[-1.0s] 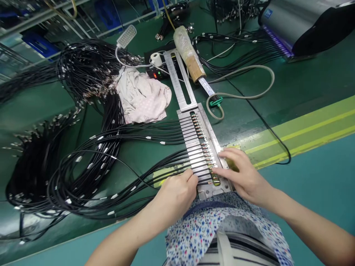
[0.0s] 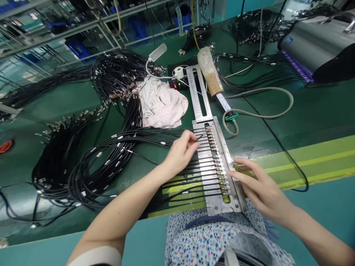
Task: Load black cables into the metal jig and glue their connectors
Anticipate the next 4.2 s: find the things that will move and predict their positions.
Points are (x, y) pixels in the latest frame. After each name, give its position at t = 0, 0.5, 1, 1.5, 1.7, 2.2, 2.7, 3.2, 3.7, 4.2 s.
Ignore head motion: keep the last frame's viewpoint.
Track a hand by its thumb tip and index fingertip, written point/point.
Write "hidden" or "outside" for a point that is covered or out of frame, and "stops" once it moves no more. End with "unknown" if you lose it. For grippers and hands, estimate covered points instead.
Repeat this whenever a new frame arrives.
tape-wrapped cardboard tube cover: (210, 71) (210, 71) (210, 71) (210, 71) (210, 71) (213, 70) (218, 81) (234, 75) (234, 90) (232, 80)
black and white glue dispenser pen: (222, 103) (222, 103) (222, 103) (222, 103) (222, 103) (222, 103) (263, 108) (353, 145) (345, 149) (343, 107)
left hand: (196, 143)/(195, 143) (202, 151)/(201, 155) (204, 153)/(204, 156) (194, 155)/(201, 156) (195, 155)/(202, 156) (214, 84)/(224, 79) (236, 102)/(246, 87) (240, 106)/(239, 98) (229, 107)/(241, 98) (198, 141)/(201, 131)
right hand: (246, 182)/(229, 174) (247, 173)/(230, 166) (234, 162)/(216, 156) (219, 157)/(211, 154) (216, 159)/(211, 158) (254, 165)/(235, 159) (246, 154)/(240, 132) outside/(352, 133) outside/(348, 141) (314, 106)/(311, 110)

